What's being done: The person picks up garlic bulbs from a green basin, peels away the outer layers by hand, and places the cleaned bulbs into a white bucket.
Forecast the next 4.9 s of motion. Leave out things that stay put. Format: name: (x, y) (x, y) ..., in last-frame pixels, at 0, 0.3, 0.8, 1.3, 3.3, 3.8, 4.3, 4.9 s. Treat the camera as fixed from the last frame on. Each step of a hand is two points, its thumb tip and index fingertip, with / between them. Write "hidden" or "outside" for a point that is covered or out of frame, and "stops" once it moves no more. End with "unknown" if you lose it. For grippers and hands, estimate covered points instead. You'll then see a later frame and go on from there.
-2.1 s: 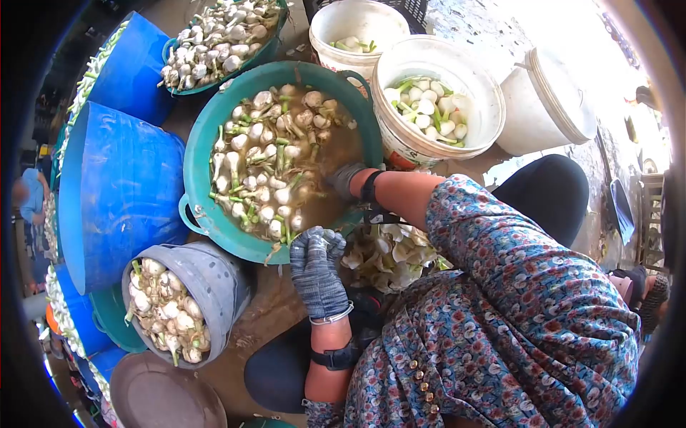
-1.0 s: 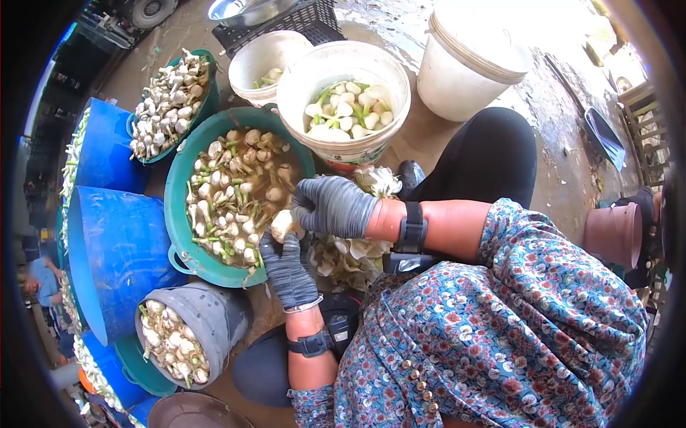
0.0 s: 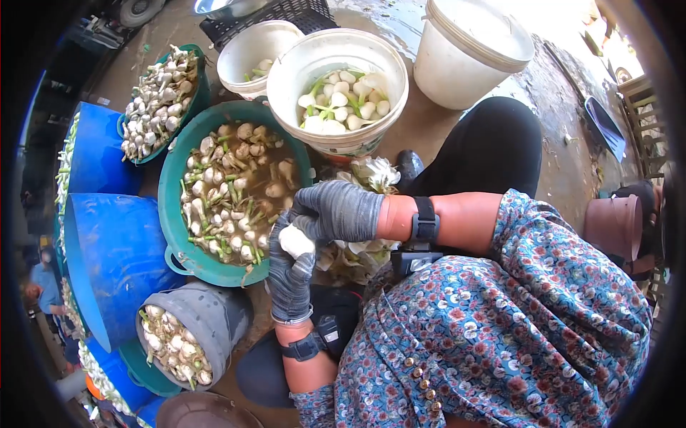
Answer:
garlic bulb with stalk: (295, 241) (294, 241) (305, 252) (297, 248) (300, 171) hidden hidden hidden
left hand: (309, 249)/(284, 215) (308, 249)/(288, 214) (320, 261)/(284, 219) (302, 252)/(287, 224) (290, 224)/(275, 202) (250, 240)/(243, 227) (247, 248)/(243, 235) (276, 232)/(260, 220)
right hand: (301, 226)/(301, 217) (302, 227)/(302, 219) (291, 226)/(301, 224) (307, 238)/(310, 224) (327, 196)/(338, 207) (260, 159)/(269, 160) (281, 198)/(280, 192) (284, 211)/(283, 205)

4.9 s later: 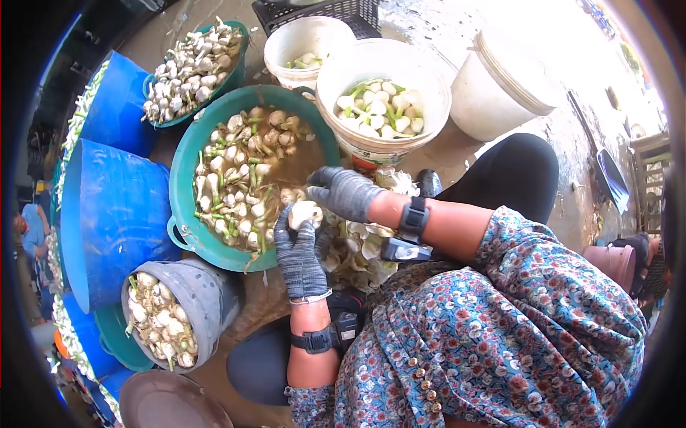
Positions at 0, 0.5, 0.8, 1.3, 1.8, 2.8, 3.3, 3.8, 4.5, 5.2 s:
garlic bulb with stalk: (304, 214) (314, 218) (309, 218) (315, 216) (318, 229) (330, 233) (331, 224) (335, 222) (335, 215) (332, 230)
left hand: (306, 220)/(289, 205) (325, 224)/(303, 209) (317, 227)/(297, 211) (319, 224)/(300, 203) (324, 235)/(311, 209) (339, 242)/(316, 204) (333, 235)/(322, 204) (333, 232)/(324, 205) (338, 232)/(322, 203) (275, 229)/(278, 222)
right hand: (314, 201)/(313, 195) (341, 210)/(341, 202) (339, 195)/(342, 192) (334, 194)/(337, 186) (359, 175)/(353, 163) (340, 205)/(348, 211) (369, 200)/(372, 193) (362, 207)/(357, 198) (354, 226)/(356, 251) (365, 238)/(362, 225)

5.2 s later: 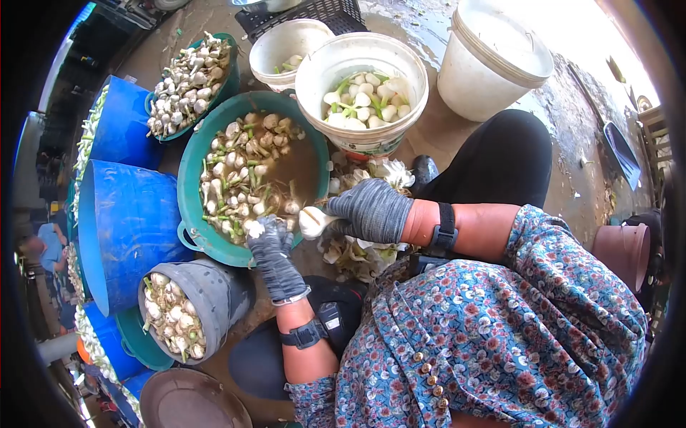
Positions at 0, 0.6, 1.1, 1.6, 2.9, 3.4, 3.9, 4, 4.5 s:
garlic bulb with stalk: (313, 221) (307, 201) (382, 77) stops
garlic bulb with stalk: hidden hidden hidden hidden (299, 210) (290, 219) (302, 224) (305, 225) (317, 227)
left hand: (263, 224)/(267, 217) (252, 238)/(262, 232) (262, 230)/(271, 224) (239, 244)/(248, 236) (293, 220)/(285, 200) (287, 227)/(287, 202) (300, 229)/(307, 202) (302, 231)/(308, 204) (334, 228)/(304, 198)
right hand: (341, 227)/(338, 214) (330, 214)/(330, 200) (344, 98)/(331, 113) (299, 221)/(292, 205) (317, 181)/(326, 182) (310, 206)/(304, 187) (323, 216)/(313, 206) (321, 219)/(315, 206) (321, 204)/(323, 197)

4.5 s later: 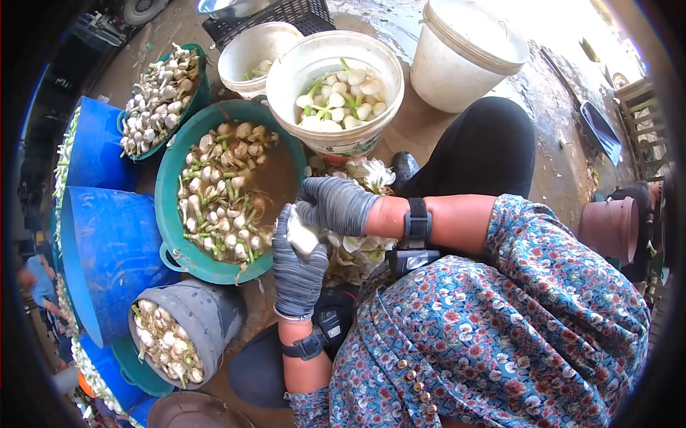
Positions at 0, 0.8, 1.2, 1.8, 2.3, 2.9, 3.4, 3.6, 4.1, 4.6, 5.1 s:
garlic bulb with stalk: (302, 238) (277, 227) (315, 170) hidden hidden hidden hidden hidden hidden hidden hidden
garlic bulb with stalk: hidden hidden hidden hidden hidden (262, 225) (268, 222) (273, 219) (277, 216) (279, 217) (280, 225)
left hand: (320, 237)/(285, 209) (291, 220)/(278, 205) (330, 219)/(317, 196) (318, 241)/(310, 226) (270, 255)/(261, 242) (268, 234)/(270, 219) (268, 231)/(261, 218) (275, 228)/(264, 219) (287, 224)/(270, 213) (284, 226)/(275, 211) (270, 234)/(271, 210)
right hand: (304, 213)/(305, 205) (333, 211)/(329, 197) (336, 152)/(332, 147) (248, 155)/(257, 162) (240, 210)/(247, 206) (273, 235)/(248, 220) (351, 194)/(349, 185) (297, 203)/(298, 194) (294, 202)/(300, 194) (294, 200)/(301, 196) (302, 202)/(293, 187)

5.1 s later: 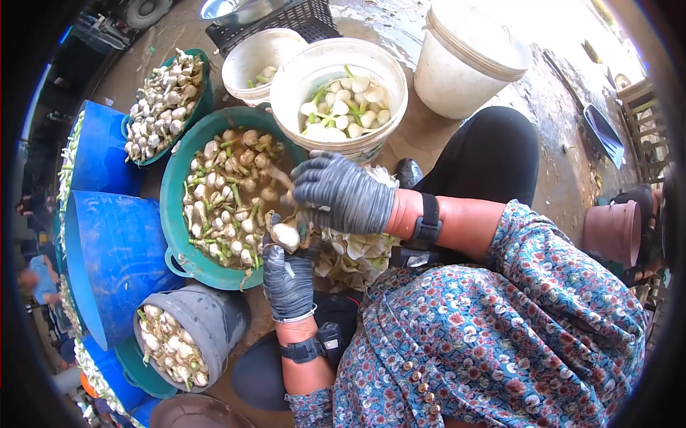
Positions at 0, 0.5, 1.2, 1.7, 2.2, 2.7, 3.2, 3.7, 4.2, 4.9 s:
garlic bulb with stalk: (285, 235) (301, 240) (281, 237) (303, 136) hidden hidden hidden hidden hidden hidden
garlic bulb with stalk: hidden hidden hidden hidden hidden (293, 220) (286, 227) (288, 231) (286, 236) (304, 245)
left hand: (276, 244)/(276, 220) (311, 247)/(296, 224) (271, 238)/(274, 221) (335, 247)/(324, 231) (316, 253)/(304, 244) (268, 243)/(282, 235) (286, 236)/(271, 229) (289, 241)/(269, 232) (290, 247)/(273, 225) (313, 253)/(298, 226)
right hand: (306, 214)/(298, 198) (309, 226)/(314, 218) (348, 247)/(340, 233) (319, 125)/(325, 121) (265, 206)/(258, 190) (274, 245)/(251, 217) (294, 224)/(296, 212) (296, 226)/(300, 217) (308, 181)/(307, 165) (310, 228)/(314, 217)

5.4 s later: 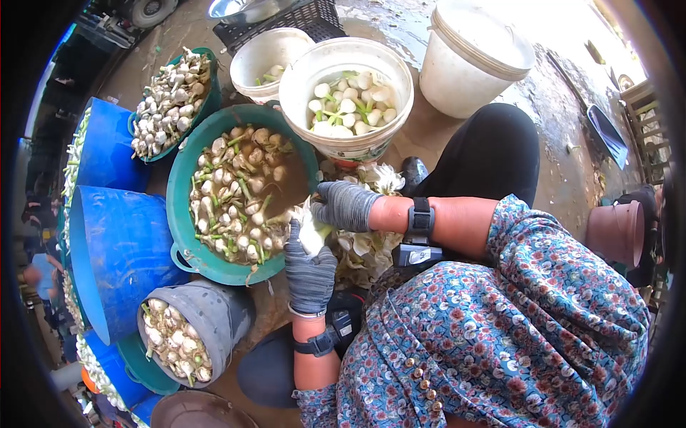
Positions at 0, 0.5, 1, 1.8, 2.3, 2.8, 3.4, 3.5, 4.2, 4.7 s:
garlic bulb with stalk: (311, 236) (302, 239) (306, 243) (352, 147) (380, 92) stops
garlic bulb with stalk: hidden hidden hidden hidden (277, 201) (272, 228) (286, 230) (286, 233) (310, 234) (301, 231)
left hand: (321, 246)/(295, 217) (311, 245)/(281, 215) (317, 232)/(300, 212) (264, 242)/(251, 234) (259, 247)/(252, 239) (274, 232)/(264, 225) (280, 242)/(275, 217) (279, 244)/(275, 216) (320, 239)/(298, 212) (311, 240)/(292, 217)
right hand: (313, 209)/(326, 205) (314, 218)/(316, 223) (329, 169)/(333, 173) (274, 162)/(279, 164) (277, 204)/(274, 192) (282, 222)/(280, 204) (315, 177)/(326, 172) (314, 187)/(315, 174) (318, 224)/(318, 209) (315, 225)/(324, 217)

